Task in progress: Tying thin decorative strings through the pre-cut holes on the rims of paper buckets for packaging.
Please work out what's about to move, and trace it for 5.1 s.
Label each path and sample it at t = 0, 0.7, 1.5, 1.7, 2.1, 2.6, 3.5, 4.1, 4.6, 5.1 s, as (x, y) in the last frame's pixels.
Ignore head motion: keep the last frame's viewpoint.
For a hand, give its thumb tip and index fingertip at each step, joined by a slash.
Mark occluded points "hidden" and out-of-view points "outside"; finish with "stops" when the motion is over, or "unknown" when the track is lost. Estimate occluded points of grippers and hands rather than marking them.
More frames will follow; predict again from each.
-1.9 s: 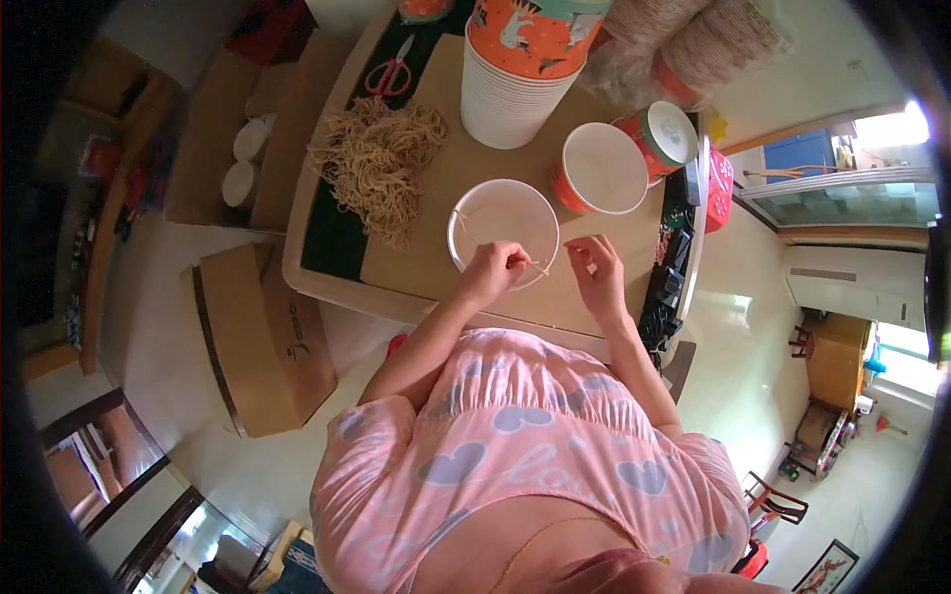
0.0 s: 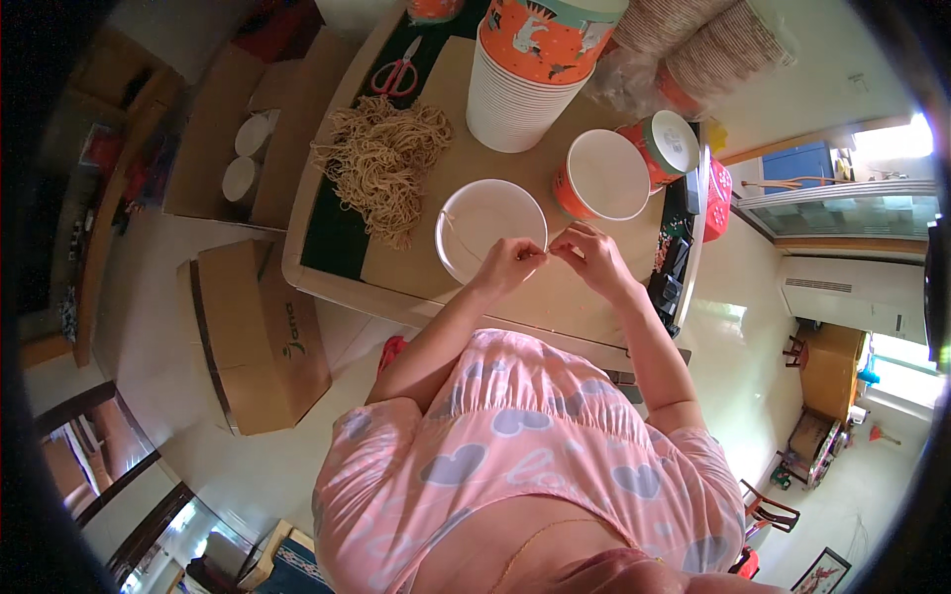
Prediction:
thin beige string: (470, 248) (465, 243) (465, 242) (464, 241) (464, 241) (521, 250) (520, 250) (522, 252) (523, 248) (541, 261)
left hand: (544, 259)/(539, 260) (533, 261)/(531, 257) (524, 240)/(531, 243) (527, 246)/(533, 246) (530, 246)/(536, 248) (515, 251)/(518, 250) (514, 249)/(517, 250) (521, 259)/(521, 261) (518, 249)/(519, 252) (535, 260)/(534, 270)
right hand: (559, 253)/(559, 246) (537, 248)/(540, 246) (547, 255)/(540, 240) (547, 252)/(542, 242) (542, 251)/(543, 250) (531, 258)/(535, 248) (531, 257)/(531, 251) (534, 254)/(533, 251) (533, 257)/(534, 251) (553, 262)/(553, 257)

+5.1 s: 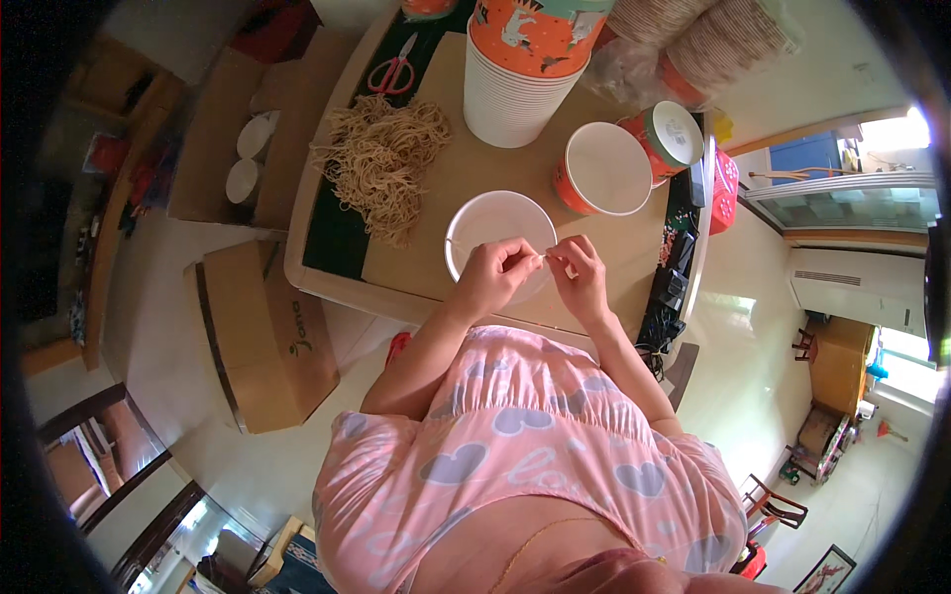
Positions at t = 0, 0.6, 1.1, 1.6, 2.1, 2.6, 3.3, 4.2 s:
orange patterned paper bucket: (501, 245) (493, 271) (481, 267) (562, 286) (741, 114) (656, 140) stops
orange patterned paper bucket: (605, 169) (605, 169) (605, 169) (605, 169) (601, 175) (515, 223) stops
left hand: (533, 258)/(533, 268) (531, 265)/(531, 267) (452, 241)/(451, 248) (510, 228)/(516, 225) (579, 219)/(576, 221) (523, 282)/(522, 267) (390, 200)/(383, 203) (417, 217)/(418, 217)
right hand: (553, 259)/(553, 254) (549, 249)/(547, 238) (537, 229)/(532, 232) (618, 261)/(603, 234) (758, 147)/(784, 136) (656, 179)/(671, 146) (593, 238)/(589, 224) (578, 260)/(569, 249)

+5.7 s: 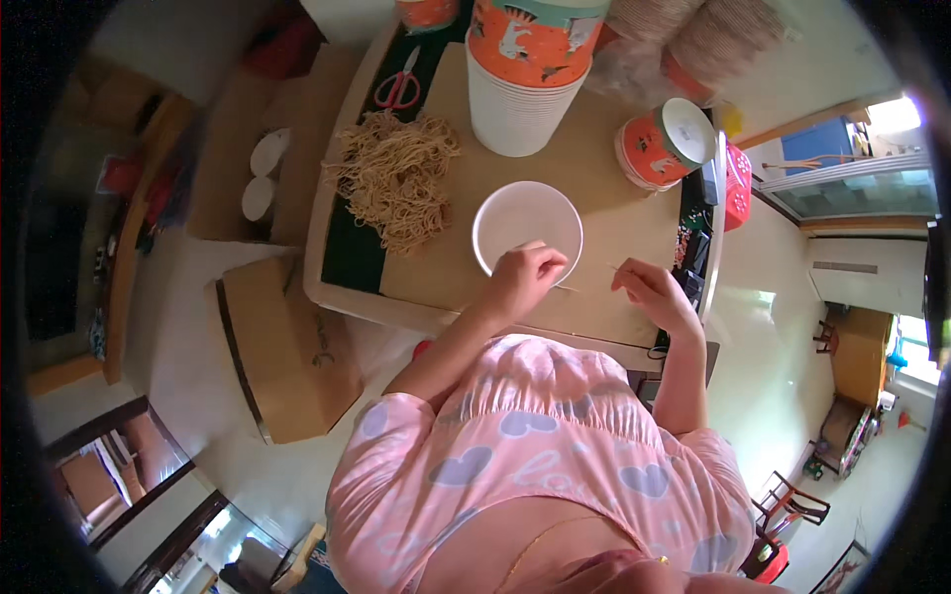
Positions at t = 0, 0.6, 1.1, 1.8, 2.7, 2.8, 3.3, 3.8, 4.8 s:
thin beige string: (562, 287) (570, 285) (570, 284) (571, 286) (566, 282) (556, 274) (556, 262) (569, 278) (560, 253)
right hand: (621, 277)/(617, 289) (584, 266)/(585, 267) (582, 265)/(581, 263) (582, 270)/(582, 272) (575, 285)/(573, 277) (561, 300)/(555, 289) (567, 261)/(567, 248) (570, 250)/(571, 247) (569, 245)/(567, 243)

